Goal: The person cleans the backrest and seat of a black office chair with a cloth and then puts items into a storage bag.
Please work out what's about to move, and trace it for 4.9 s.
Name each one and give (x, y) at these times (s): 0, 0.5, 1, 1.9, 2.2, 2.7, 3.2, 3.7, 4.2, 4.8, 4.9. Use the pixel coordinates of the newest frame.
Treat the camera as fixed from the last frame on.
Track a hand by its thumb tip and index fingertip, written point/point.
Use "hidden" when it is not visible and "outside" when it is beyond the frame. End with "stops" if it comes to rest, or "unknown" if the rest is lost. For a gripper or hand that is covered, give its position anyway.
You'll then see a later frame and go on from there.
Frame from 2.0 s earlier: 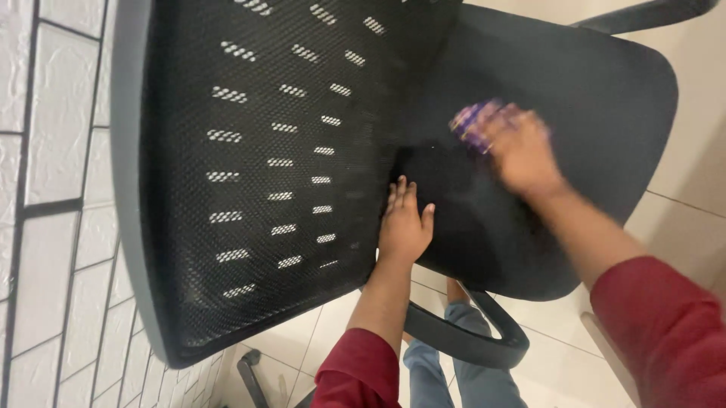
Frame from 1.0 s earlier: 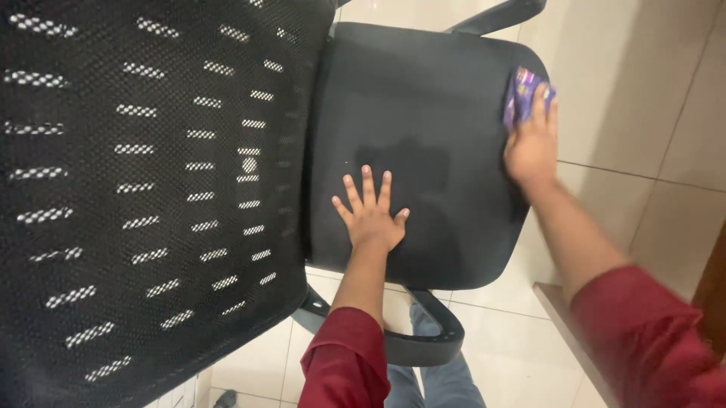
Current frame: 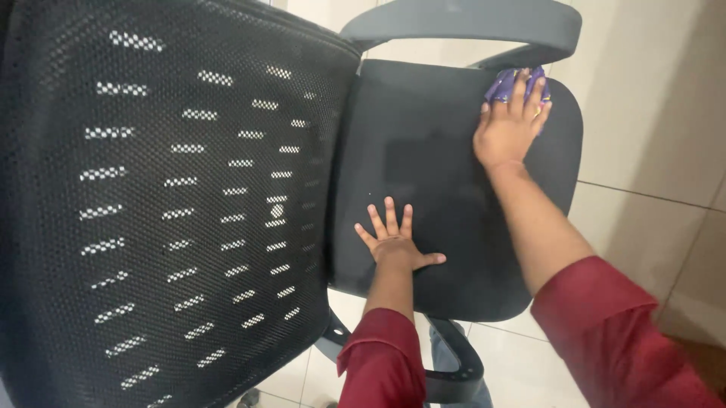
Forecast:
purple patterned cloth: (517, 90) (490, 116) (563, 33) (387, 45) (463, 35) (523, 86) (500, 77) (540, 79) (446, 186) (478, 230) (483, 221)
black mesh-back office chair: (340, 193) (349, 193) (349, 199) (346, 205) (348, 201) (351, 201) (353, 200) (350, 195) (359, 189) (351, 159) (355, 154)
left hand: (446, 263)/(406, 207) (446, 275)/(410, 208) (445, 273)/(406, 209) (450, 269)/(409, 211) (449, 269)/(407, 210) (451, 268)/(411, 208) (458, 272)/(416, 211) (455, 267)/(413, 208) (461, 264)/(418, 204) (459, 209)/(415, 167) (458, 192)/(419, 160)
right hand: (481, 112)/(499, 88) (486, 143)/(486, 120) (573, 45)/(549, 35) (374, 76)/(357, 47) (454, 58)/(459, 19) (523, 107)/(524, 91) (501, 82)/(492, 64) (531, 103)/(527, 78) (450, 212)/(430, 195) (476, 246)/(462, 234) (483, 239)/(470, 224)

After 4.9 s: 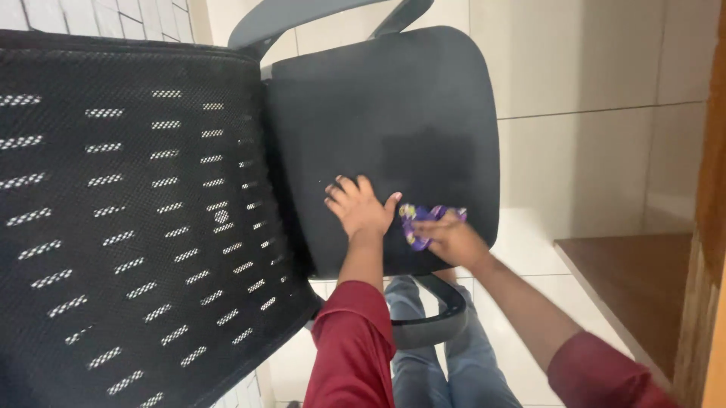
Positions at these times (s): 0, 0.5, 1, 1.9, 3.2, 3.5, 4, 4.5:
purple patterned cloth: (429, 223) (476, 207) (457, 273) (444, 312) (395, 348) (420, 374) (373, 374) (530, 389)
black mesh-back office chair: (295, 181) (293, 159) (290, 148) (265, 225) (311, 229) (333, 255) (340, 255) (341, 266)
left hand: (400, 200)/(359, 175) (392, 181)/(397, 140) (415, 214)/(404, 185) (389, 309)/(377, 293) (369, 332)/(359, 308) (335, 373)/(350, 365) (327, 381)/(338, 387) (438, 369)/(427, 364)
right hand: (433, 240)/(417, 228) (470, 233)/(475, 194) (458, 275)/(444, 268) (440, 332)/(434, 319) (397, 393)/(375, 366) outside/(392, 391) outside/(345, 402) outside/(514, 392)

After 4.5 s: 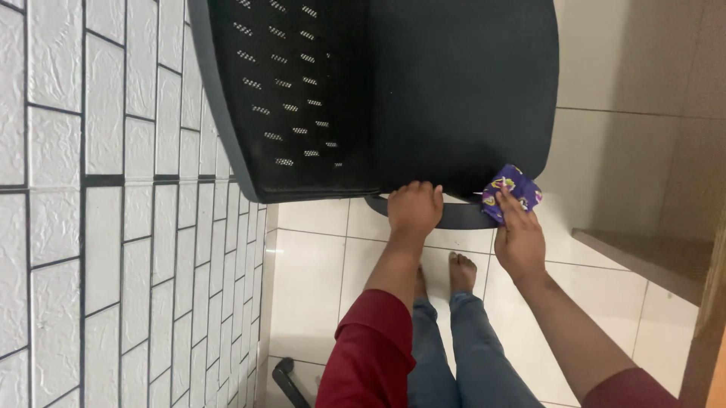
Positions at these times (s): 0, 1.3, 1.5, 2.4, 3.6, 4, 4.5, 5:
purple patterned cloth: (510, 193) (453, 143) (451, 135) (400, 46) (441, 111) (491, 87) (503, 180) (404, 220)
black mesh-back office chair: (377, 88) (361, 107) (356, 103) (366, 85) (341, 116) (343, 115) (340, 138) (335, 124)
left hand: (440, 186)/(431, 190) (430, 193)/(410, 170) (424, 186)/(399, 151) (425, 157)/(396, 130) (404, 111)/(396, 85) (398, 119)/(390, 97) (394, 156)/(377, 151) (327, 72)/(300, 36)
right hand: (505, 226)/(498, 194) (441, 175)/(429, 149) (440, 169)/(427, 144) (395, 82)/(383, 62) (424, 152)/(421, 133) (455, 123)/(463, 100) (496, 186)/(504, 171) (415, 245)/(415, 232)

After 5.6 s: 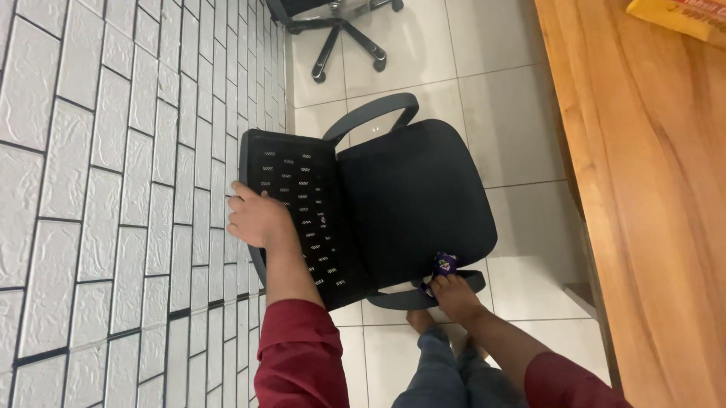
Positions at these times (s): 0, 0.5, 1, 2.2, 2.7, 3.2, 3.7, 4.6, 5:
purple patterned cloth: (440, 270) (464, 273) (484, 266) (542, 286) (493, 345) (564, 294) (570, 294) (578, 289) (578, 288)
black mesh-back office chair: (357, 218) (381, 213) (398, 207) (467, 226) (505, 252) (525, 265) (533, 286) (545, 263) (556, 267)
left hand: (263, 194)/(230, 185) (311, 193)/(291, 160) (338, 199)/(317, 165) (445, 199)/(409, 182) (491, 210)/(453, 196) (514, 227)/(474, 201) (522, 257)/(476, 233) (527, 203)/(487, 186) (544, 222)/(527, 207)
right hand: (441, 308)/(432, 284) (461, 302)/(453, 287) (476, 296)/(472, 279) (527, 323)/(530, 302) (508, 355)/(509, 346) (574, 293)/(601, 279) (578, 294)/(603, 274) stops

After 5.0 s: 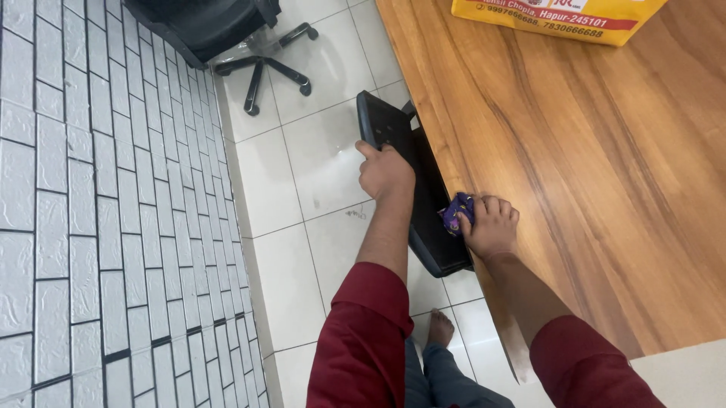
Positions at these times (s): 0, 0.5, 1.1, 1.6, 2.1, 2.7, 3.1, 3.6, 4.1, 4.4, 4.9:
purple patterned cloth: (457, 213) (457, 216) (406, 184) (407, 115) (355, 47) outside outside outside outside outside outside
black mesh-back office chair: (420, 193) (418, 209) (406, 240) (461, 228) (461, 228) (461, 228) (461, 228) (461, 228) (461, 228) hidden hidden
large yellow printed bag: (552, 19) (552, 19) (552, 19) (552, 19) (552, 19) (552, 19) (552, 19) (552, 19) (552, 19) (552, 19) outside
left hand: (393, 158)/(383, 154) (410, 173)/(399, 149) (414, 185)/(401, 172) (387, 126)/(388, 119) (351, 43)/(349, 26) outside outside outside outside outside outside
right hand: (459, 215)/(473, 195) (458, 216)/(475, 202) (398, 195)/(403, 189) (399, 115)/(409, 110) (356, 52)/(366, 33) outside outside outside outside outside outside

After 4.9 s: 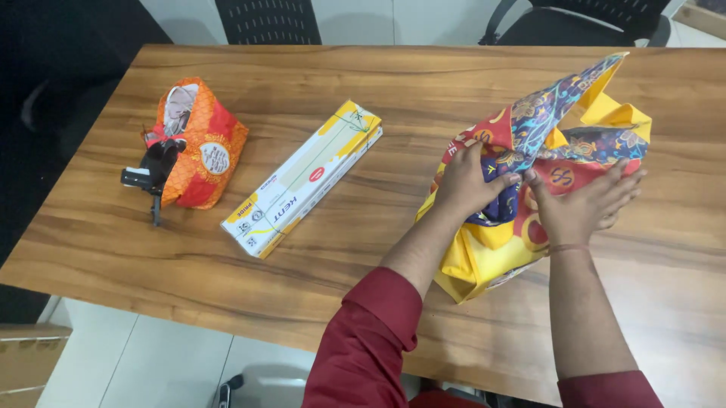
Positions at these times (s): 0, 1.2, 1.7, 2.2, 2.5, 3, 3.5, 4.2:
purple patterned cloth: (498, 188) (393, 173) (209, 251) (39, 370) outside outside outside outside
large yellow printed bag: (533, 181) (450, 148) (289, 202) (152, 283) (107, 327) (71, 343) (49, 354) (27, 380)
left hand: (516, 179)/(480, 138) (393, 143)/(377, 140) (185, 223)/(183, 221) outside/(8, 348) outside outside outside outside
right hand: (529, 179)/(629, 159) (493, 109)/(508, 109) (270, 170)/(283, 167) (108, 264)/(113, 258) (47, 308)/(52, 298) outside/(3, 319) outside outside

